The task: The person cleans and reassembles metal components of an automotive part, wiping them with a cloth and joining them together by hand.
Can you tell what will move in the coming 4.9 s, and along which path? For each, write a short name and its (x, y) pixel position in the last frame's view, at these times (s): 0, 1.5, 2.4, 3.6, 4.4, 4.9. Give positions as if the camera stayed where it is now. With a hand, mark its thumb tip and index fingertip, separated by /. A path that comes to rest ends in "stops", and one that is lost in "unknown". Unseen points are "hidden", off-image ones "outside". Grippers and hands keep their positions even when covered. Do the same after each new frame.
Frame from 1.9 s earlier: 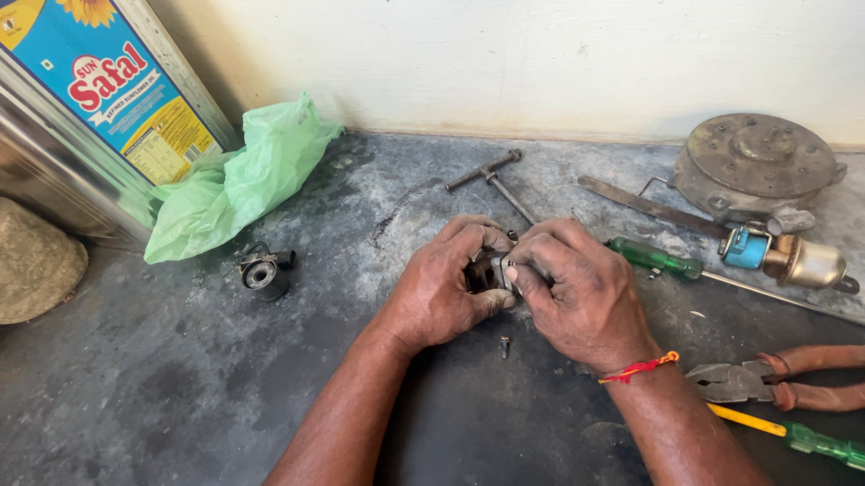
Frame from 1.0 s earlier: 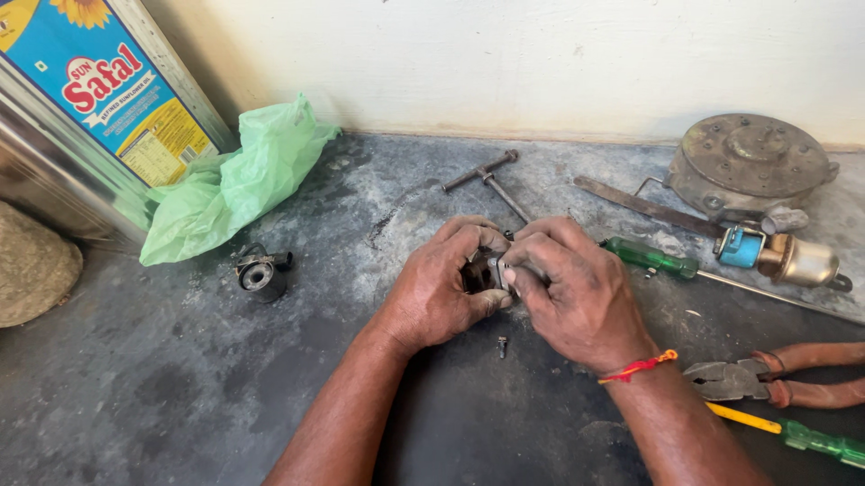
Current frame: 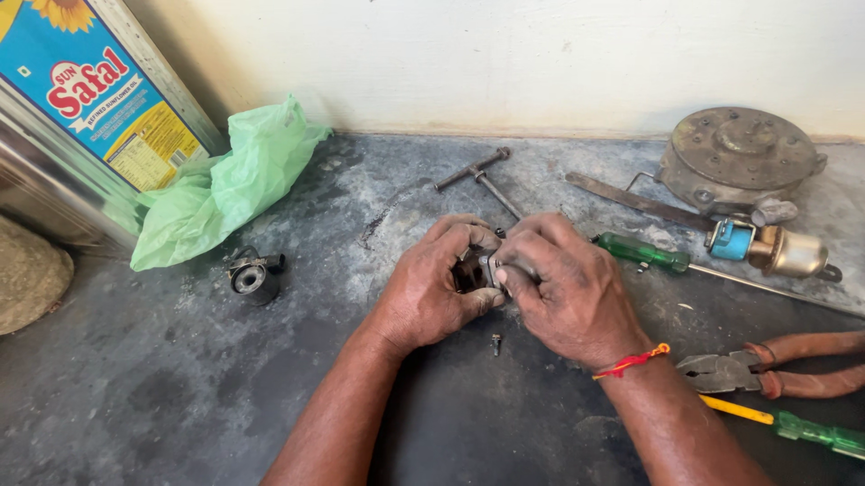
right hand: (500, 273)/(507, 263) (504, 275)/(513, 238) (503, 266)/(512, 252) stops

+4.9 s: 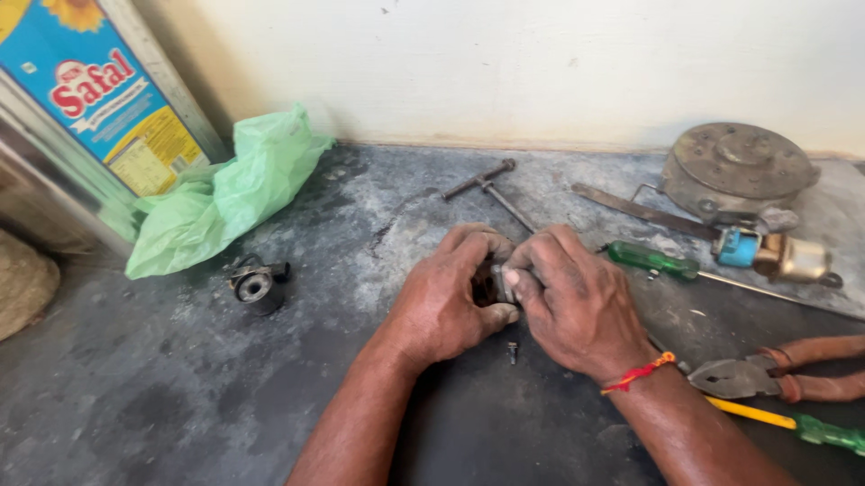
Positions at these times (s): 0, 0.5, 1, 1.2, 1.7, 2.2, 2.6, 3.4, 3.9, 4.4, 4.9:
small metal screw: (512, 351) (512, 351) (512, 351) (512, 351) (521, 322) (530, 295) (536, 275) (528, 273) hidden hidden hidden
left hand: (509, 318)/(502, 253) (516, 322)/(508, 255) (494, 292)/(500, 238) (487, 250)/(477, 228) (508, 270)/(487, 263) (499, 254)/(484, 259) (501, 260)/(489, 260) stops
right hand: (511, 270)/(520, 262) (506, 268)/(522, 266) (506, 270)/(528, 253) (514, 291)/(527, 296) (500, 367)/(492, 356) (510, 367)/(511, 351) (554, 276)/(545, 266) (533, 277)/(532, 269) (530, 257)/(547, 278) (536, 264)/(543, 286) (543, 272)/(544, 284)

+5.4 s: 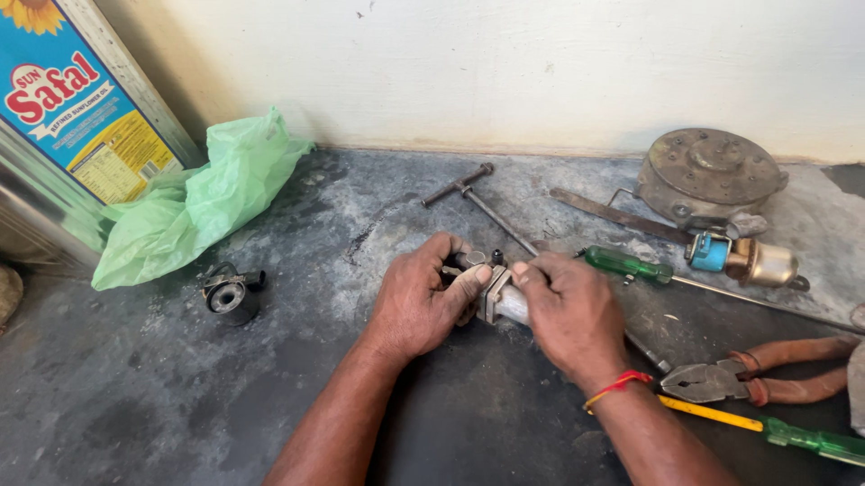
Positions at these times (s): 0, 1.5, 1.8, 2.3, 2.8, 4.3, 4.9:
long green-handled screwdriver with steel shaft: (672, 277) (672, 277) (672, 277) (672, 277) (672, 277) (668, 255) (667, 260)
left hand: (488, 269)/(474, 269) (489, 267)/(473, 269) (489, 270)/(473, 271) (489, 266)/(473, 268) (488, 270)/(474, 269) (474, 257)/(465, 263) (467, 252)/(463, 255)
right hand: (517, 267)/(522, 287) (519, 267)/(528, 279) (520, 265)/(526, 285) (519, 269)/(528, 278) (520, 265)/(524, 276) (662, 285)/(648, 259) (599, 278)/(586, 262)

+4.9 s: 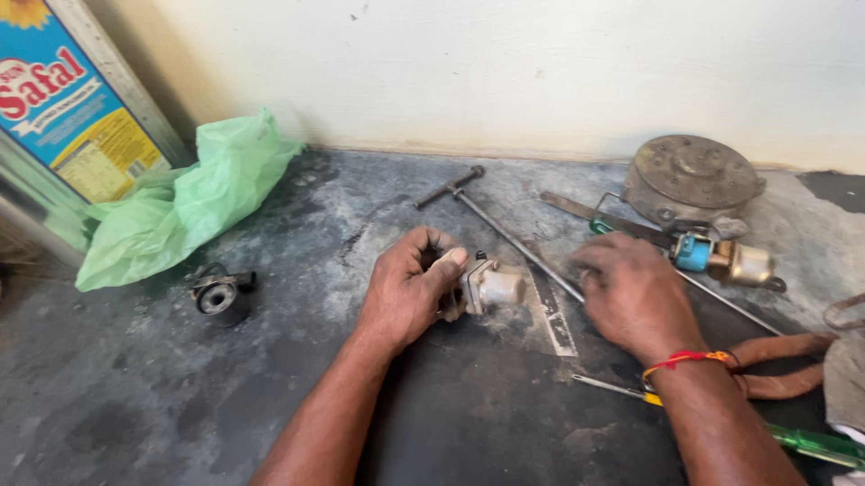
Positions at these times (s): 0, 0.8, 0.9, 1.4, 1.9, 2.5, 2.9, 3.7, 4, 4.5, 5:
left hand: (462, 253)/(457, 257) (452, 243)/(451, 259) (451, 245)/(450, 257) (454, 251)/(465, 252) (456, 248)/(465, 248) (456, 251)/(465, 247) (455, 248)/(463, 247) (457, 249)/(460, 239) (456, 244)/(459, 230) stops
right hand: (590, 280)/(577, 264) (606, 261)/(604, 249) (584, 267)/(583, 256) (516, 273)/(523, 271) (513, 278)/(521, 277) (513, 277)/(520, 274) (510, 279)/(517, 278) (518, 285)/(519, 284) (513, 289)/(515, 296) (511, 284)/(517, 293) (508, 284)/(515, 295)

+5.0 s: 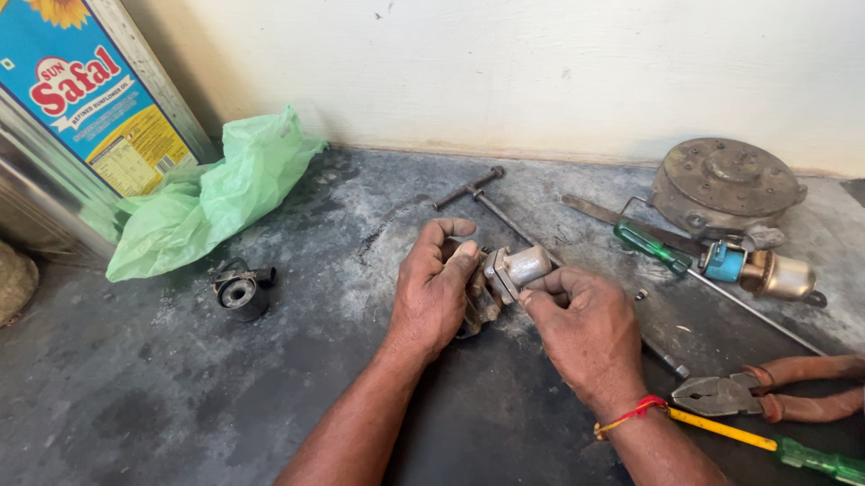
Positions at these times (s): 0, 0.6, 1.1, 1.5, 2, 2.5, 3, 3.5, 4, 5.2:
metal carburetor with silver bowl: (495, 281) (493, 280) (493, 279) (495, 281) (493, 280) (493, 278) (492, 280) (487, 277) (486, 288) (480, 311)
grey cloth rag: hidden outside outside outside outside outside outside hidden hidden (499, 257)
left hand: (470, 246)/(469, 230) (469, 248)/(469, 231) (467, 248)/(466, 232) (467, 246)/(466, 229) (468, 245)/(467, 227) (467, 246)/(464, 229) (467, 246)/(465, 229) (460, 243)/(457, 221) (464, 251)/(458, 229) (481, 253)/(463, 249)

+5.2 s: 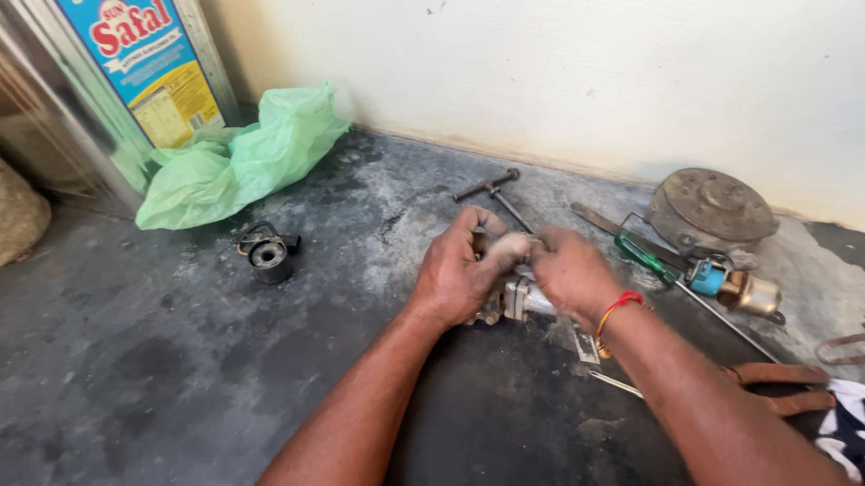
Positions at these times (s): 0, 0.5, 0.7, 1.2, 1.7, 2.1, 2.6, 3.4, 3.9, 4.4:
metal carburetor with silver bowl: (508, 294) (486, 278) (485, 278) (511, 294) (459, 237) (408, 194) (419, 206) (464, 239) (486, 254) (485, 264)
grey cloth rag: (520, 251) (517, 306) (511, 300) (534, 262) (504, 246) (486, 330) (469, 247) (569, 307) (574, 308) (519, 258)
left hand: (519, 242)/(498, 237) (516, 245)/(496, 231) (520, 247)/(497, 232) (509, 252)/(498, 238) (433, 208)/(441, 209) (383, 188)/(395, 174) (397, 188)/(412, 169) (448, 210)/(464, 204) (468, 218)/(484, 220) (482, 231)/(499, 232)
right hand: (532, 246)/(530, 248) (530, 298)/(530, 264) (533, 292)/(535, 269) (566, 250)/(561, 241) (502, 255)/(501, 239) (523, 347)/(493, 330) (462, 295)/(451, 275) (583, 347)/(555, 312) (568, 295)/(567, 272) (531, 251)/(538, 228)

